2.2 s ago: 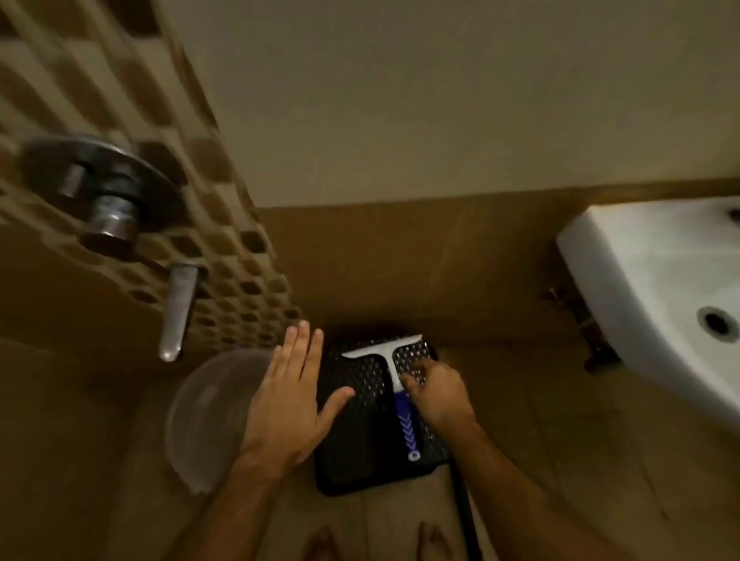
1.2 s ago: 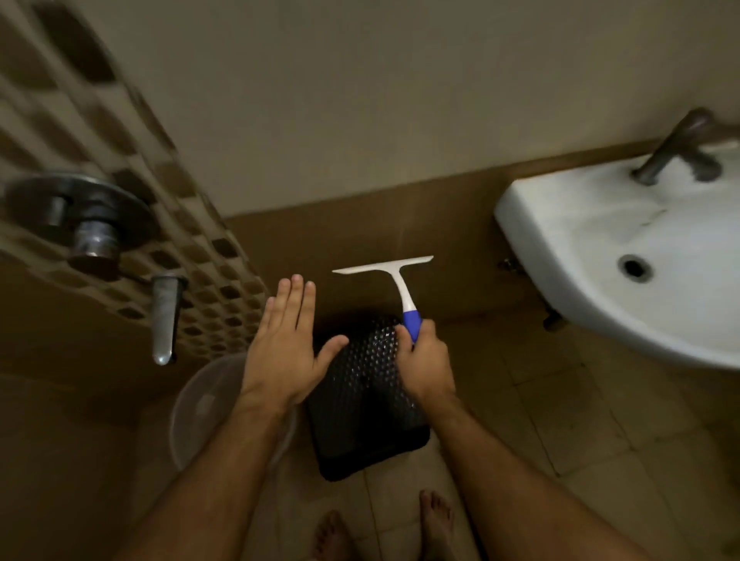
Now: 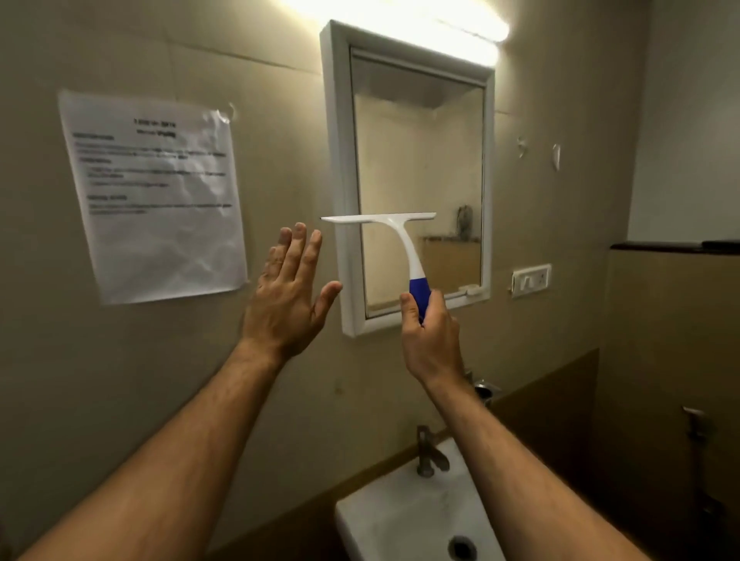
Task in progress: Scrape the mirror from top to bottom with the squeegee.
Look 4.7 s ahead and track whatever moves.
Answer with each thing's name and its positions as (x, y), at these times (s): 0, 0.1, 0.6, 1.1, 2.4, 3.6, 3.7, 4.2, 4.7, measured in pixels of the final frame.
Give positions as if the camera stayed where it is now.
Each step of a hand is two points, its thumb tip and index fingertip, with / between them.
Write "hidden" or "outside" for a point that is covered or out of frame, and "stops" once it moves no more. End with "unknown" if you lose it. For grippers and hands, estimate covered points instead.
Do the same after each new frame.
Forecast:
white squeegee with blue handle: (416, 268) (426, 246) (425, 156) (431, 118) (423, 122) (422, 129) stops
left hand: (336, 281)/(312, 233) (344, 259)/(322, 213) (342, 160)/(326, 120) (363, 116)/(337, 81) (349, 140)/(330, 108) stops
right hand: (403, 294)/(406, 304) (415, 267)/(415, 280) (430, 166)/(415, 183) (434, 123)/(426, 134) (429, 130)/(419, 135) (426, 137)/(417, 140) stops

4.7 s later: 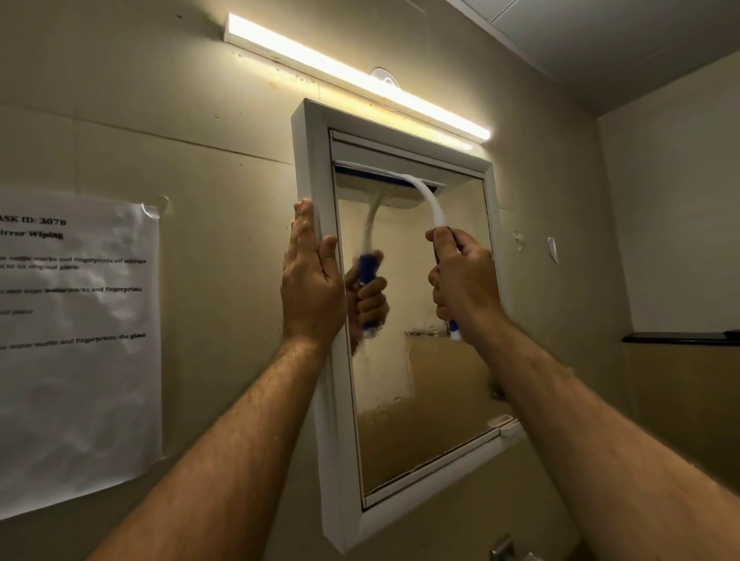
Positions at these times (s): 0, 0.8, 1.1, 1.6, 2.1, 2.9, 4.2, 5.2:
white squeegee with blue handle: (438, 219) (441, 237) (453, 287) (455, 301) (463, 316) (469, 283) (465, 350) (464, 350)
left hand: (329, 237)/(305, 200) (329, 247)/(304, 212) (329, 254)/(304, 221) (333, 263)/(307, 228) (334, 271)/(307, 235) (330, 275)/(307, 243) (329, 279)/(307, 249) (324, 307)/(304, 276)
right hand: (444, 225)/(430, 232) (441, 245)/(427, 265) (452, 297)/(437, 317) (454, 310)/(439, 332) (459, 326)/(447, 345) (468, 290)/(452, 312) (464, 361)/(451, 376) (474, 353)/(452, 384)

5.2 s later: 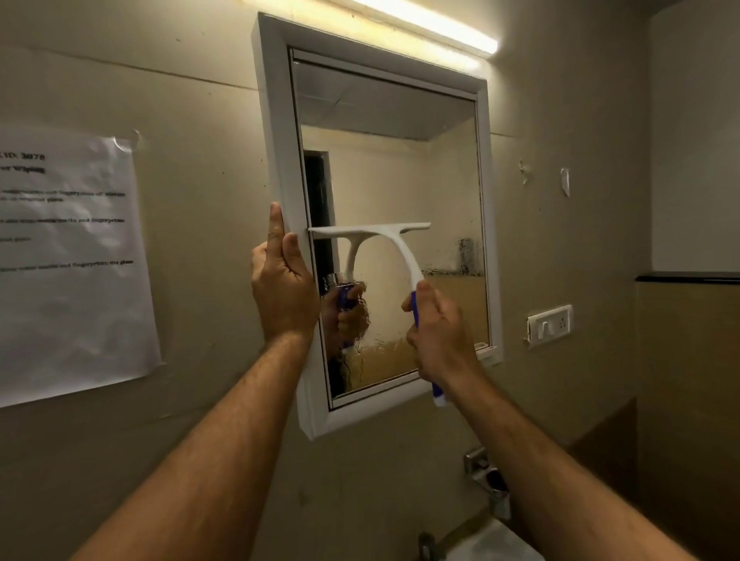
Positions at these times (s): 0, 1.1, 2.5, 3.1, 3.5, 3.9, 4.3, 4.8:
white squeegee with blue handle: (416, 276) (433, 330) (427, 329) (428, 352) (436, 382) (439, 410) (431, 394) (436, 387)
left hand: (287, 236)/(268, 206) (287, 242)/(268, 213) (288, 260)/(270, 234) (289, 280)/(271, 254) (291, 283)/(273, 257) (290, 292)/(271, 266) (292, 306)/(274, 281) (292, 308)/(273, 282)
right hand: (425, 279)/(404, 307) (439, 336)/(423, 363) (430, 336)/(411, 358) (431, 358)/(414, 382) (441, 390)/(431, 417) (443, 420)/(435, 447) (435, 404)/(423, 430) (441, 395)/(430, 421)

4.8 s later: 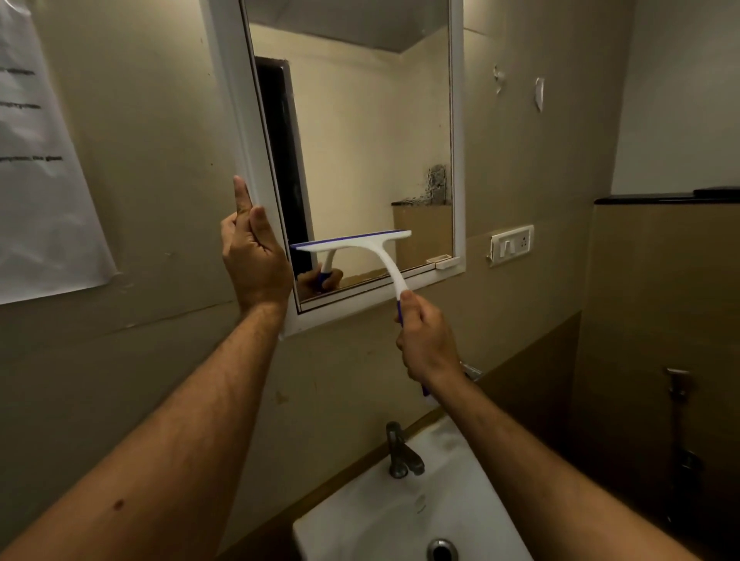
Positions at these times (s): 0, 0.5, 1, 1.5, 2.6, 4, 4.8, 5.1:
white squeegee with blue handle: (400, 285) (398, 290) (402, 294) (398, 295) (388, 202) (419, 18) (420, 60) (429, 20)
left hand: (252, 211)/(229, 183) (252, 213)/(235, 189) (252, 216)/(234, 192) (253, 215)/(234, 189) (229, 118)/(224, 117) (350, 94)/(377, 86) (365, 115)/(385, 107) (362, 90)/(386, 78)
right hand: (405, 291)/(394, 315) (403, 298)/(393, 321) (406, 302)/(396, 325) (402, 303)/(392, 327) (392, 202)/(377, 232) (434, 31)/(413, 38) (432, 68)/(411, 75) (443, 30)/(426, 35)

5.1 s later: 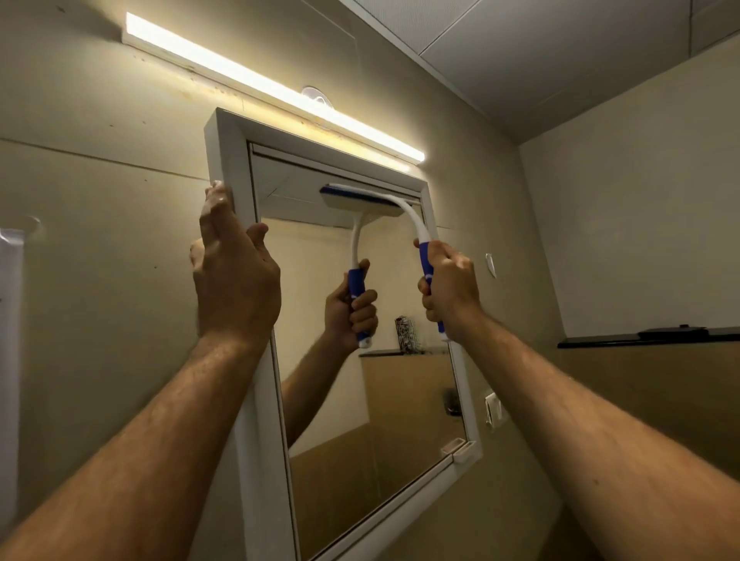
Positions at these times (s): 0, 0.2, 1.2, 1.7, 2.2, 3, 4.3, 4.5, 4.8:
white squeegee with blue handle: (423, 234) (425, 260) (436, 263) (435, 269) (432, 237) (430, 233) (451, 303) (449, 288) (450, 310)
left hand: (355, 279)/(379, 271) (364, 296)/(385, 289) (362, 298)/(386, 290) unknown
right hand: (439, 242)/(420, 243) (438, 267)/(416, 270) (450, 269)/(430, 277) (448, 276)/(425, 282) (447, 244)/(431, 248) (443, 240)/(427, 244) (463, 308)/(442, 319) (462, 294)/(441, 301) (458, 315)/(442, 344)

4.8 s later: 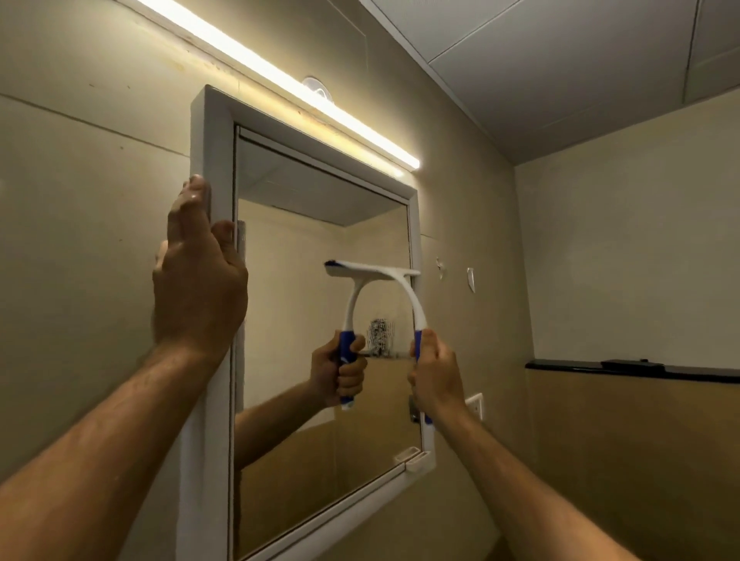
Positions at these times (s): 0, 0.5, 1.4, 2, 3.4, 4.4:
white squeegee with blue handle: (420, 320) (419, 308) (415, 309) (421, 326) (411, 391) (400, 369)
left hand: (353, 334)/(366, 353) (350, 321)/(358, 344) (353, 327)/(356, 352) (350, 339)/(353, 368) (347, 399)/(348, 415) (322, 387)/(339, 389)
right hand: (427, 327)/(408, 354) (424, 313)/(409, 344) (424, 319)/(400, 352) (432, 332)/(414, 371) (420, 408)/(396, 427) (415, 393)/(384, 403)

